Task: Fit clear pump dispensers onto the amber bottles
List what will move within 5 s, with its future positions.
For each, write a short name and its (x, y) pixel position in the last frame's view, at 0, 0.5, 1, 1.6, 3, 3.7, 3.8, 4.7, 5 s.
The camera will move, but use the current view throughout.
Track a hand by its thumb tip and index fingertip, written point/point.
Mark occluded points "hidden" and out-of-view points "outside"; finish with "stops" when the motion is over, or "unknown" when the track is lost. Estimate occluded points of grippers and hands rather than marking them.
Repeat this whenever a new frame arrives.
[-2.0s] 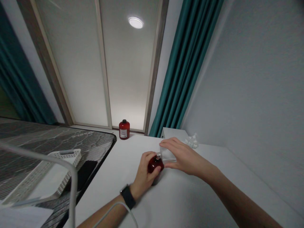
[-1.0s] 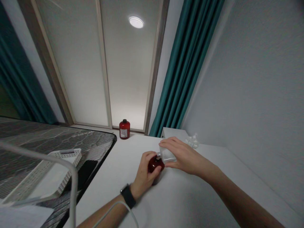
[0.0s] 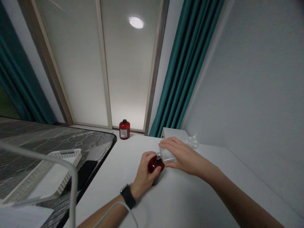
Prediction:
open amber bottle: (156, 168) (156, 169) (156, 169) (155, 168) (157, 167) (157, 167) (157, 167) (159, 160) (163, 157)
clear square bottle: (168, 153) (168, 153) (168, 153) (170, 154) (161, 138) (159, 138) (159, 138) (154, 134) (154, 132)
left hand: (158, 165)/(157, 155) (158, 166)/(157, 155) (158, 166)/(157, 155) (158, 166)/(155, 153) (148, 152)/(148, 145) (157, 138)/(158, 133) (157, 137)/(158, 132) (154, 132)/(153, 129) (153, 131)/(153, 128)
right hand: (164, 165)/(156, 148) (165, 166)/(156, 148) (165, 166)/(156, 148) (166, 165)/(157, 146) (160, 144)/(164, 131) (159, 145)/(162, 129) (162, 144)/(167, 126) (162, 167)/(156, 149) (160, 163)/(161, 148)

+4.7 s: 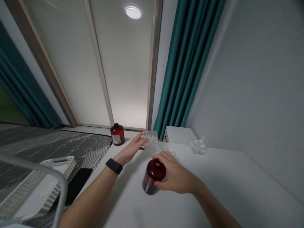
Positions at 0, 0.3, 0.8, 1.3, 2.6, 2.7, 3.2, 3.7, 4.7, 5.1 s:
open amber bottle: (153, 177) (159, 171) (159, 172) stops
clear square bottle: (150, 140) (149, 138) (154, 138) (161, 142) (164, 145) stops
left hand: (148, 138)/(149, 134) (148, 137)/(148, 133) (152, 138)/(152, 132) (158, 142)/(157, 133) (159, 154)/(160, 133) stops
right hand: (157, 185)/(150, 161) (155, 179)/(157, 159) (162, 183)/(157, 160) (170, 145)/(170, 135) (168, 155)/(168, 140) stops

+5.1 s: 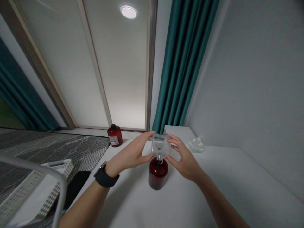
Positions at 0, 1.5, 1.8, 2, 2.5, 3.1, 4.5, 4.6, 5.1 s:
right hand: (166, 155)/(165, 142) (168, 154)/(166, 141) (168, 154)/(166, 142) (168, 154)/(166, 141) (169, 154)/(167, 142) (170, 155)/(167, 143) (169, 155)/(167, 146) stops

